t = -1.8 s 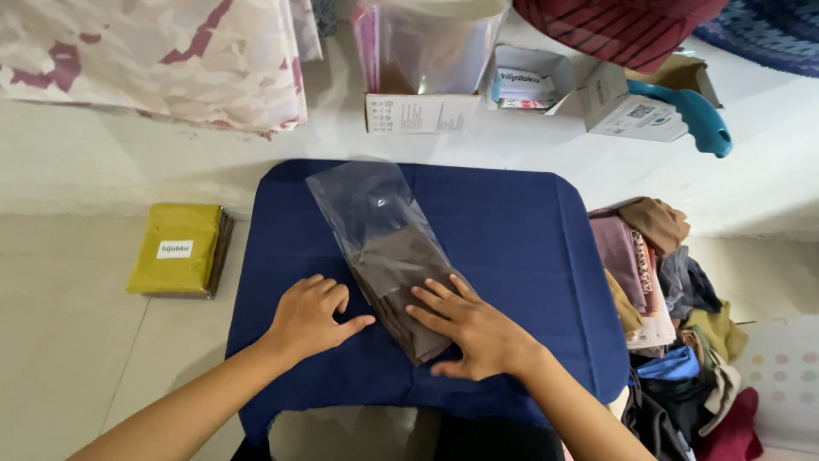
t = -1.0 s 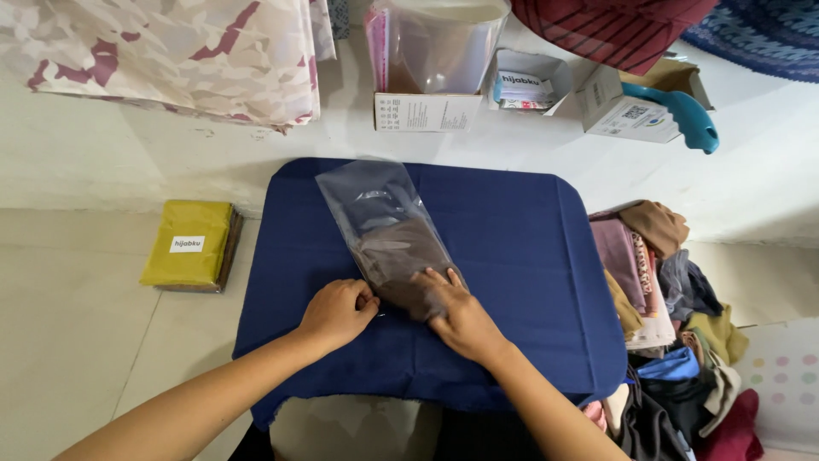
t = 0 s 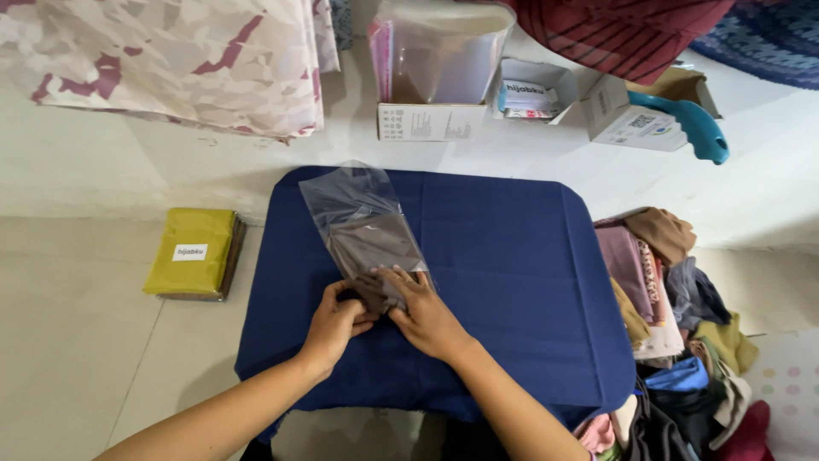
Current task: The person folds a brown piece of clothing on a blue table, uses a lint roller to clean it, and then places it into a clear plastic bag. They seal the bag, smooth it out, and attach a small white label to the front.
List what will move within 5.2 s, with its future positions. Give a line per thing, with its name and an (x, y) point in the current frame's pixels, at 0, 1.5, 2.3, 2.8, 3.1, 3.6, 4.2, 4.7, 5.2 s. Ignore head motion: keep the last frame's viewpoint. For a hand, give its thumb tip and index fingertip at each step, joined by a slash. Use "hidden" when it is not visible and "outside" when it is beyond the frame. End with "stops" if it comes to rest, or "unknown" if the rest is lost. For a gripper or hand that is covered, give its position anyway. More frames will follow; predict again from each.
folded brown cloth: (377, 259) (364, 260) (351, 226) (353, 235) (354, 229) (346, 227) (348, 232) (354, 236) (354, 238)
clear plastic bag: (367, 233) (354, 239) (350, 234) (352, 235) (352, 233) (349, 235) (358, 245) (364, 248) (363, 250)
left hand: (363, 305)/(353, 284) (386, 315)/(374, 290) (377, 312)/(385, 296) (376, 308)/(387, 295) (379, 308)/(389, 299) (380, 308)/(389, 299) (386, 327)/(411, 343) (344, 228)/(344, 215) (337, 252)/(336, 220)
right hand: (389, 310)/(376, 273) (394, 319)/(362, 289) (375, 288)/(346, 253) (389, 307)/(375, 272) (383, 301)/(371, 265) (400, 304)/(368, 259) (394, 316)/(368, 260) (398, 303)/(361, 265) (421, 299)/(390, 285)

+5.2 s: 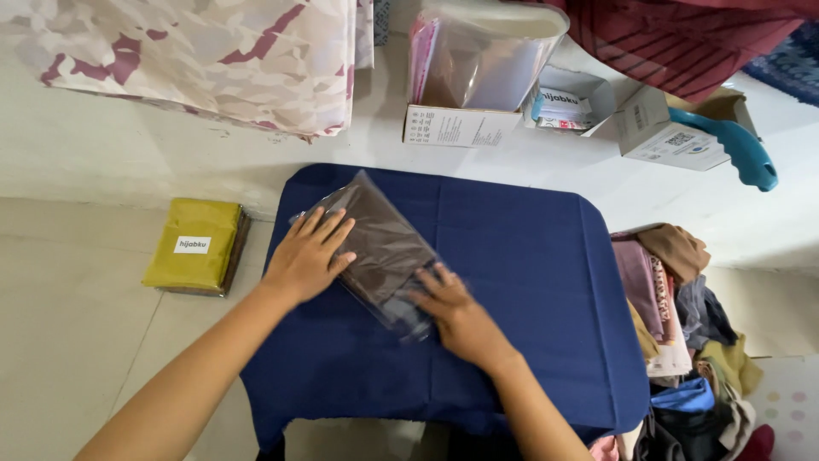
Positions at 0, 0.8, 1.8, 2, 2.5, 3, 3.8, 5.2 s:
folded brown cloth: (371, 243) (415, 307) (420, 314) (420, 314) (432, 291) (427, 285) (433, 293) (427, 294)
clear plastic bag: (380, 256) (423, 292) (425, 297) (425, 297) (432, 269) (427, 265) (432, 274) (426, 276)
left hand: (353, 256)/(352, 223) (410, 324)/(403, 283) (417, 302)/(425, 262) (419, 302)/(424, 261) (420, 283)/(418, 243) (434, 344)/(425, 274) (416, 255)/(411, 229) (432, 280)/(427, 238)
right hand: (437, 310)/(407, 295) (466, 251)/(471, 228) (423, 295)/(449, 263) (426, 293)/(448, 262) (457, 271)/(467, 235) (426, 303)/(445, 262) (450, 239)/(448, 228) (436, 265)/(438, 231)

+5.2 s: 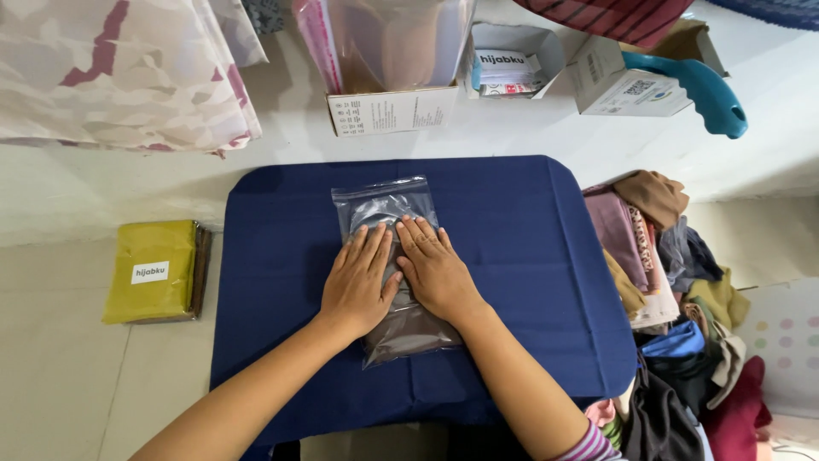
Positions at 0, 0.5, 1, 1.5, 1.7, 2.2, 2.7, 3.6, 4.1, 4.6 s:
folded brown cloth: (399, 288) (399, 288) (399, 288) (399, 288) (399, 288) (399, 288) (400, 294) (372, 226) (352, 297) (352, 297)
clear plastic bag: (395, 270) (395, 270) (395, 270) (395, 270) (395, 270) (395, 270) (396, 274) (374, 205) (381, 297) (381, 297)
left hand: (400, 277)/(389, 233) (400, 277)/(390, 234) (399, 278)/(390, 235) (397, 280)/(390, 236) (399, 278)/(390, 235) (391, 271)/(391, 235) (381, 264)/(379, 225) (327, 241)/(315, 221) (401, 344)/(395, 329) (365, 297)/(363, 258)
right hand: (401, 261)/(397, 225) (401, 264)/(400, 224) (401, 264)/(399, 223) (399, 266)/(400, 224) (409, 263)/(416, 221) (380, 295)/(400, 250) (405, 268)/(415, 236) (405, 227)/(409, 173) (506, 238)/(500, 219) (356, 301)/(372, 258)

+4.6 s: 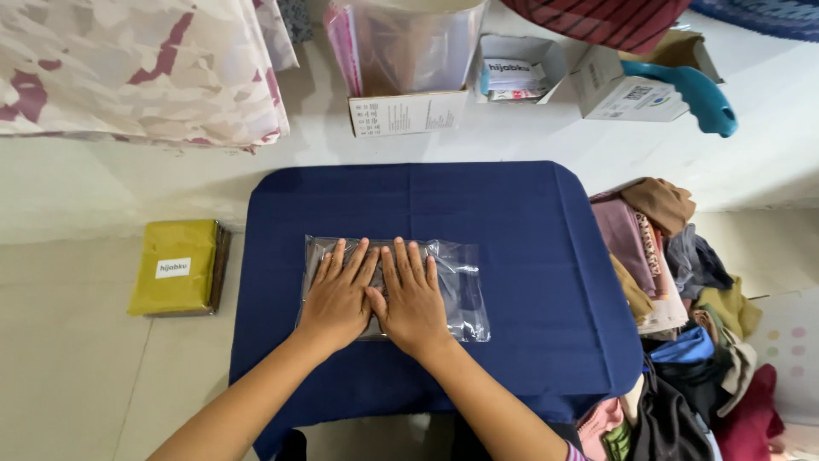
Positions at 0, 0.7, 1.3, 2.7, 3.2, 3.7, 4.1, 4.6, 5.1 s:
clear plastic bag: (394, 289) (394, 289) (386, 289) (389, 287) (387, 286) stops
left hand: (377, 289)/(376, 252) (376, 296)/(347, 238) (414, 300)/(401, 256) (424, 307)/(413, 259) (423, 306)/(412, 259) (423, 307)/(409, 260) (425, 307)/(407, 255) (433, 309)/(411, 250) (374, 272)/(355, 239)
right hand: (368, 291)/(385, 252) (369, 293)/(392, 251) (472, 302)/(471, 300) (439, 283)/(427, 265) (426, 261)/(432, 260) (420, 279)/(428, 263) (418, 273)/(418, 250) (404, 275)/(391, 254) (411, 276)/(399, 250)

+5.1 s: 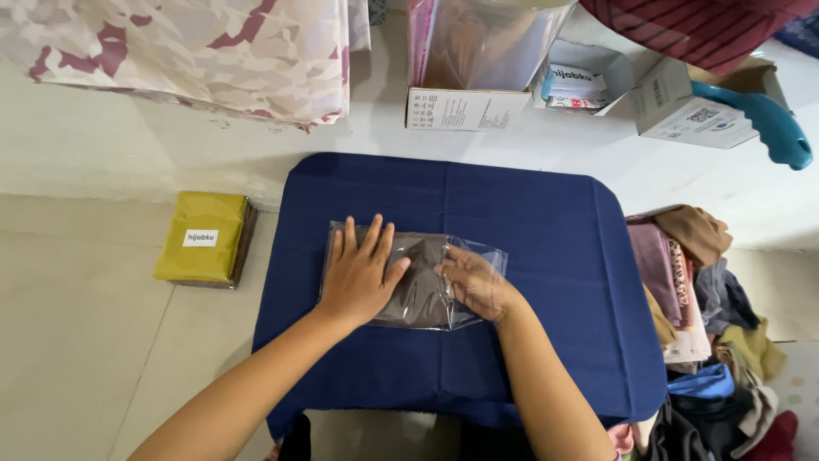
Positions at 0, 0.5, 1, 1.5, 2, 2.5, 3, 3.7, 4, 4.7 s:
small white hijabku label: (572, 77) (572, 77) (572, 77) (572, 77) (572, 77) (572, 77) (574, 74) (457, 240) (442, 259) (540, 276)
left hand: (408, 263)/(390, 229) (421, 272)/(398, 234) (411, 274)/(393, 234) (443, 301)/(441, 256) (450, 310)/(438, 254) (375, 236)/(370, 206) (369, 237)/(371, 212) (450, 267)/(453, 258) (427, 264)/(423, 275) (408, 273)/(409, 258)
right hand: (439, 273)/(429, 246) (432, 274)/(418, 252) (450, 272)/(458, 253) (504, 255)/(500, 247) (538, 237)/(539, 224) (588, 109)/(570, 97) (599, 92)/(582, 106) (454, 261)/(451, 252) (433, 286)/(443, 275) (547, 279)/(546, 273)

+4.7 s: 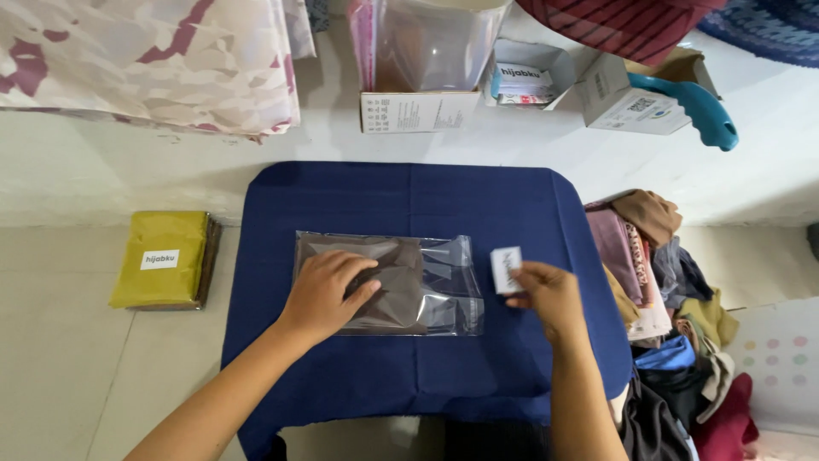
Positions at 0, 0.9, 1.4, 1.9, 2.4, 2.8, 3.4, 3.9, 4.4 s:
clear plastic bag: (389, 284) (380, 282) (380, 283) (372, 282) (371, 283) (364, 279) (376, 279) stops
small white hijabku label: (507, 270) (433, 284) (411, 276) (403, 274) (382, 277) (371, 270) (374, 276) (377, 281) (369, 274)
left hand: (376, 279)/(377, 264) (429, 312)/(430, 273) (428, 311)/(423, 301) (462, 344)/(453, 299) (464, 331)/(460, 283) (426, 310)/(424, 271) (365, 303)/(348, 264) (366, 304)/(356, 265) (367, 306)/(358, 264)
right hand: (514, 273)/(513, 266) (442, 280)/(443, 279) (422, 281)/(424, 279) (427, 280)/(420, 279) (408, 265)/(398, 271) (409, 274)/(418, 285) (386, 272)/(391, 266) (391, 283)/(393, 278) (380, 278)/(385, 272)

